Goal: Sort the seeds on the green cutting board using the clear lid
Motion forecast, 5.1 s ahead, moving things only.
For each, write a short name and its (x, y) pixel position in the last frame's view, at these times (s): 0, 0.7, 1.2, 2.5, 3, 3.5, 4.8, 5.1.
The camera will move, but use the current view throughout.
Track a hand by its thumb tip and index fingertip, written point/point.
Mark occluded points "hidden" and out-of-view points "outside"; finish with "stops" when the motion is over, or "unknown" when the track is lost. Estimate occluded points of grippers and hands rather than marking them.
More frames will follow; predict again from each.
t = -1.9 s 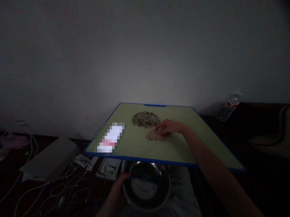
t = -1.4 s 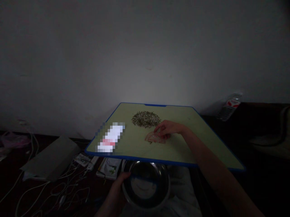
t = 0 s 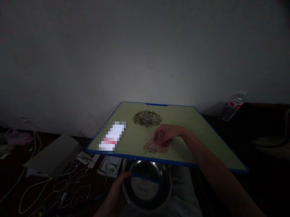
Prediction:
clear semicircular plastic lid (protractor-like): (155, 146) (154, 152) (154, 152) (157, 122) (164, 114) (166, 118) stops
right hand: (159, 145)/(155, 142) (158, 151)/(155, 148) (159, 151)/(155, 148) (160, 121)/(159, 121) (170, 114)/(169, 114) (170, 116)/(169, 117) stops

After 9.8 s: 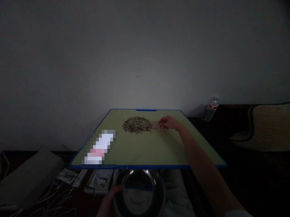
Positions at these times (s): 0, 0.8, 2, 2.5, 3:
clear semicircular plastic lid (protractor-like): (156, 125) (157, 127) (157, 127) (157, 127) (165, 125)
left hand: (123, 184)/(123, 180) (123, 174)/(125, 174) (123, 176)/(127, 173) (124, 175)/(128, 171) unknown
right hand: (160, 126)/(159, 126) (160, 126)/(160, 127) (160, 126)/(160, 127) (161, 126)/(160, 127) (171, 127)/(170, 128)

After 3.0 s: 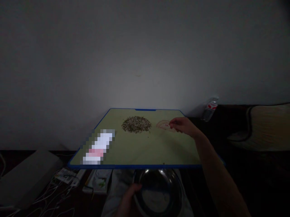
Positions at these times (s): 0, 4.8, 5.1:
clear semicircular plastic lid (protractor-like): (164, 125) (157, 156) (157, 138)
right hand: (171, 127)/(169, 128) (166, 157)/(163, 158) (164, 139)/(161, 139)

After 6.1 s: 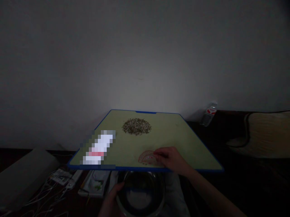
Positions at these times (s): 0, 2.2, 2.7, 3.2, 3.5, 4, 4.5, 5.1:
clear semicircular plastic lid (protractor-like): (149, 158) (157, 131) (156, 131) (159, 130) (159, 130) (158, 131) (155, 132) (152, 133)
left hand: (128, 183)/(132, 182) (123, 181)/(124, 173) (120, 171)/(123, 169) (126, 181)/(126, 181) (128, 181)/(125, 181) (129, 179)/(129, 176) stops
right hand: (157, 157)/(153, 157) (162, 130)/(160, 129) (162, 130)/(160, 130) (163, 128)/(162, 129) (162, 129)/(162, 130) (163, 129)/(162, 130) (159, 131)/(158, 132) (158, 133)/(157, 133)

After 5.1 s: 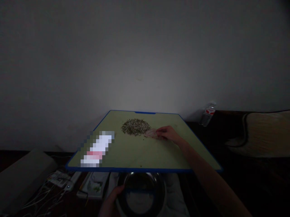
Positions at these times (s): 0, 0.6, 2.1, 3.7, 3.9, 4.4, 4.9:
clear semicircular plastic lid (protractor-like): (152, 134) (151, 135) (149, 136) (149, 140) stops
right hand: (157, 134)/(156, 134) (156, 134)/(154, 134) (154, 135)/(153, 135) (153, 139)/(152, 139) stops

